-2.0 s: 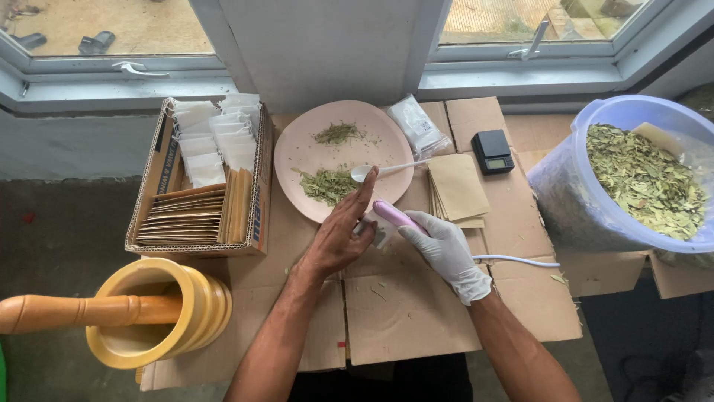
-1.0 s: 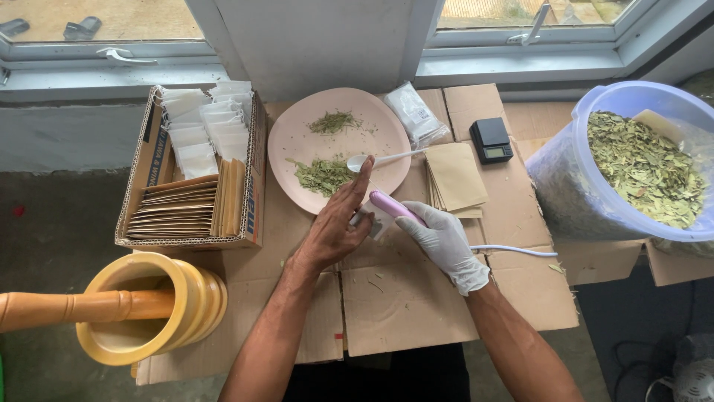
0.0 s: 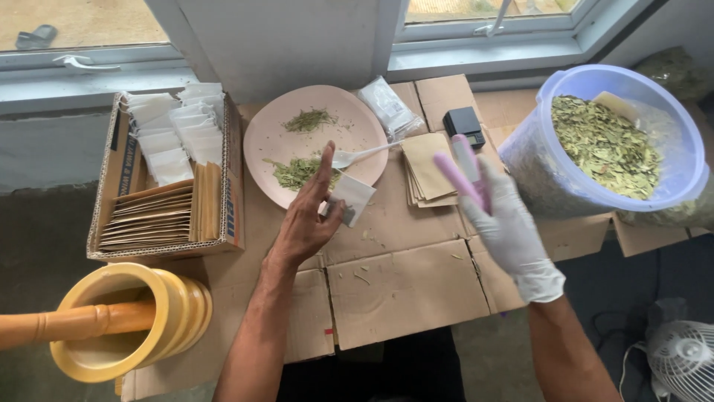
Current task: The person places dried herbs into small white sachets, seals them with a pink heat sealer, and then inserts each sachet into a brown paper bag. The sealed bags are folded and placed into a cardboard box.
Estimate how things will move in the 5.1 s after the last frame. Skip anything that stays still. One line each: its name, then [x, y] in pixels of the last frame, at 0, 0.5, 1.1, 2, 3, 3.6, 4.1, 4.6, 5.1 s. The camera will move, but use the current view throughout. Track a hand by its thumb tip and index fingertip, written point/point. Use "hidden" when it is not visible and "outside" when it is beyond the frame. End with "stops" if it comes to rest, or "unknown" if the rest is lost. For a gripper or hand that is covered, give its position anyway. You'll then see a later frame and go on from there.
pink heat sealer: [471, 184] [504, 194] [496, 193] stops
white herb sachet: [350, 199] [349, 198] [349, 197] [346, 196] [365, 212] [365, 217] [378, 208] [420, 198] [370, 250]
brown paper bag: [431, 165] [431, 165] [431, 165] [431, 165] [404, 195] [358, 228] [355, 228] [346, 227] [349, 229]
left hand: [340, 206]/[330, 145] [339, 204]/[328, 147] [338, 204]/[327, 147] [336, 203]/[324, 144] [356, 219]/[339, 151] [354, 223]/[350, 157] [359, 221]/[342, 148] [343, 212]/[303, 148] [346, 216]/[320, 153]
right hand: [454, 201]/[469, 164] [488, 204]/[516, 174] [480, 205]/[508, 174] [448, 205]/[442, 191] [415, 181]/[410, 149] [399, 183]/[388, 175] [390, 197]/[391, 179] [426, 192]/[420, 183] [368, 230]/[361, 223]

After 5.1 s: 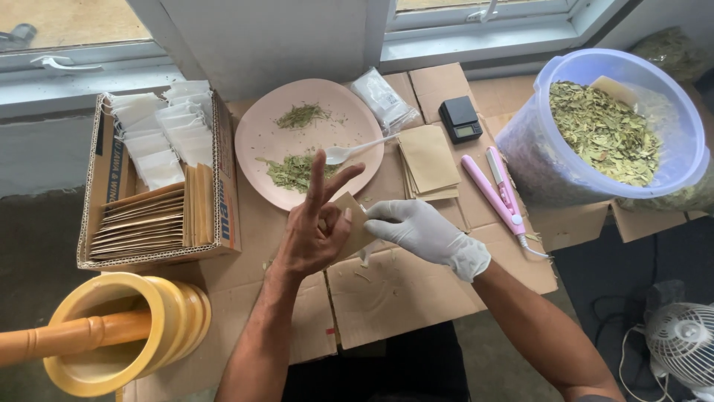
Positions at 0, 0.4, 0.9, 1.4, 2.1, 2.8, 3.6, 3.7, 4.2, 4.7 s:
white herb sachet: [369, 248] [380, 234] [392, 229] [397, 245] [409, 258] [393, 257] [402, 204] [398, 201] [398, 200] [402, 194]
brown paper bag: [347, 228] [355, 218] [369, 216] [372, 233] [380, 238] [374, 237] [365, 223] [364, 221] stops
left hand: [344, 215]/[314, 152] [382, 246]/[372, 176] [379, 238]/[377, 202] [379, 253]/[400, 212] [376, 261]/[400, 201] [377, 258]/[386, 209] [374, 252]/[367, 193] [373, 252]/[363, 193] [367, 241]/[359, 187] [372, 240]/[359, 186]
right hand: [366, 228]/[359, 221] [365, 216]/[374, 218] [371, 205]/[381, 221] [380, 236]/[384, 226] [395, 238]/[400, 237] [383, 237]/[380, 220] [405, 206]/[410, 190] [399, 204]/[405, 187] [393, 207]/[398, 178] [397, 197]/[408, 182]

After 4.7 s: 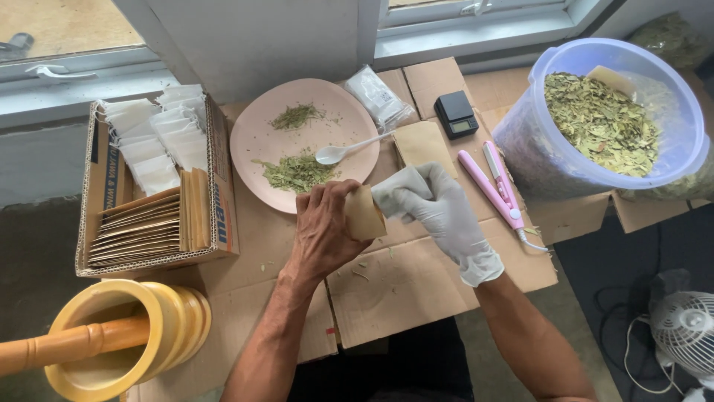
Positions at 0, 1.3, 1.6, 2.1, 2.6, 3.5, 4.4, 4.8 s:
white herb sachet: [398, 192] [380, 193] [376, 194] [370, 198] hidden hidden hidden hidden
left hand: [370, 239]/[355, 185] [372, 227]/[346, 181] [367, 222]/[346, 179] [365, 214]/[348, 185] [362, 221]/[352, 182] [331, 187]/[350, 183] [340, 192]/[367, 185] [320, 189]/[367, 180]
right hand: [394, 195]/[404, 179] [372, 206]/[376, 176] [374, 211]/[375, 193] [374, 208]/[369, 198] [354, 231]/[351, 212] [384, 225]/[367, 203] [386, 232]/[364, 206] [390, 237]/[372, 211]

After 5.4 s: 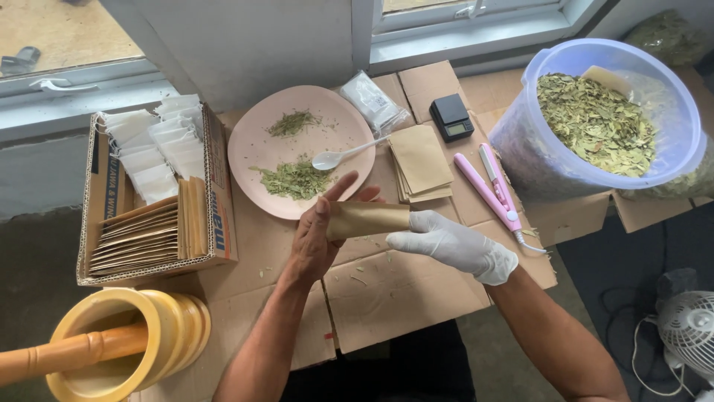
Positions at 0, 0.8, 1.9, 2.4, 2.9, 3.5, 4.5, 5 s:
brown paper bag: [368, 220] [371, 215] [369, 214] [349, 195] [346, 195] [348, 202] [349, 202] [359, 211]
left hand: [319, 196]/[354, 171] [356, 204]/[379, 210] [358, 209]/[367, 208] [337, 201]/[353, 190] [333, 202]/[356, 196] [331, 199]/[356, 198] [342, 209]/[360, 202] [359, 216]/[377, 213]
right hand: [370, 238]/[351, 222] [384, 236]/[361, 215] [386, 217]/[376, 203] [397, 191]/[399, 168] [387, 187]/[380, 165] [391, 231]/[382, 207] [392, 194]/[396, 169] [382, 236]/[373, 211]

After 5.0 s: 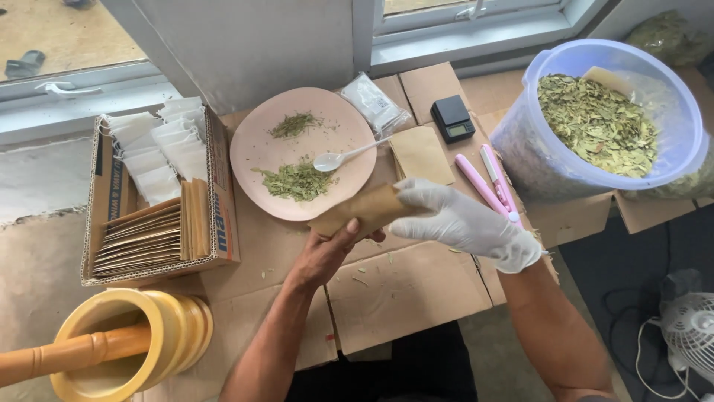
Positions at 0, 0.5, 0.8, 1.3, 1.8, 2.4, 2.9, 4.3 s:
pink heat sealer: [493, 188] [493, 188] [493, 188] [493, 188] [493, 188] [493, 188] [493, 188] [455, 200]
brown paper bag: [361, 212] [356, 205] [361, 209] [363, 239] [363, 236] [364, 236] [363, 228] [368, 216]
left hand: [362, 217]/[379, 214] [355, 222]/[369, 210] [363, 224]/[377, 207] [366, 219]/[365, 215] [353, 203]/[356, 201] [363, 206]/[363, 204] [355, 201]/[362, 206] [346, 200]/[358, 199]
right hand: [385, 236]/[376, 212] [394, 198]/[400, 166] [385, 206]/[391, 185] [378, 218]/[379, 215] [375, 207]/[375, 207] [373, 206]/[376, 212] [379, 197]/[382, 204] [456, 215]/[466, 175]

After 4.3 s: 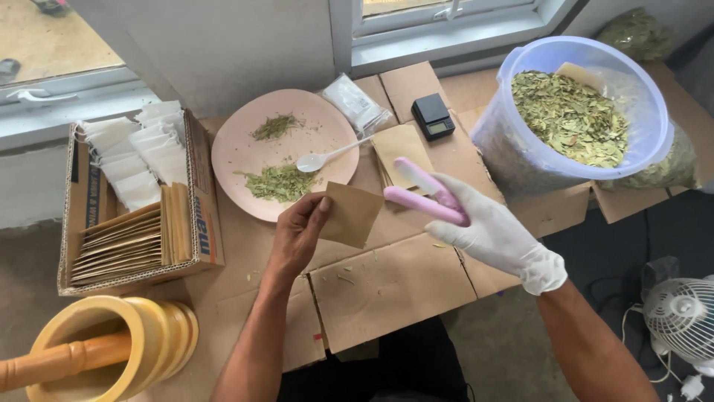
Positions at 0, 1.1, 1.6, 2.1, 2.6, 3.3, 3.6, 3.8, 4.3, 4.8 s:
pink heat sealer: [433, 198] [388, 207] [374, 200] [358, 187] stops
brown paper bag: [349, 216] [355, 225] [341, 217] [325, 204] stops
left hand: [326, 200]/[339, 200] [337, 206]/[347, 208] [325, 199]/[336, 198] [305, 192]/[314, 191] stops
right hand: [435, 212]/[444, 173] [384, 219]/[386, 198] [371, 211]/[369, 194] [353, 197]/[351, 187] [356, 196]/[353, 187] [357, 195]/[352, 188] [358, 198]/[353, 191] stops

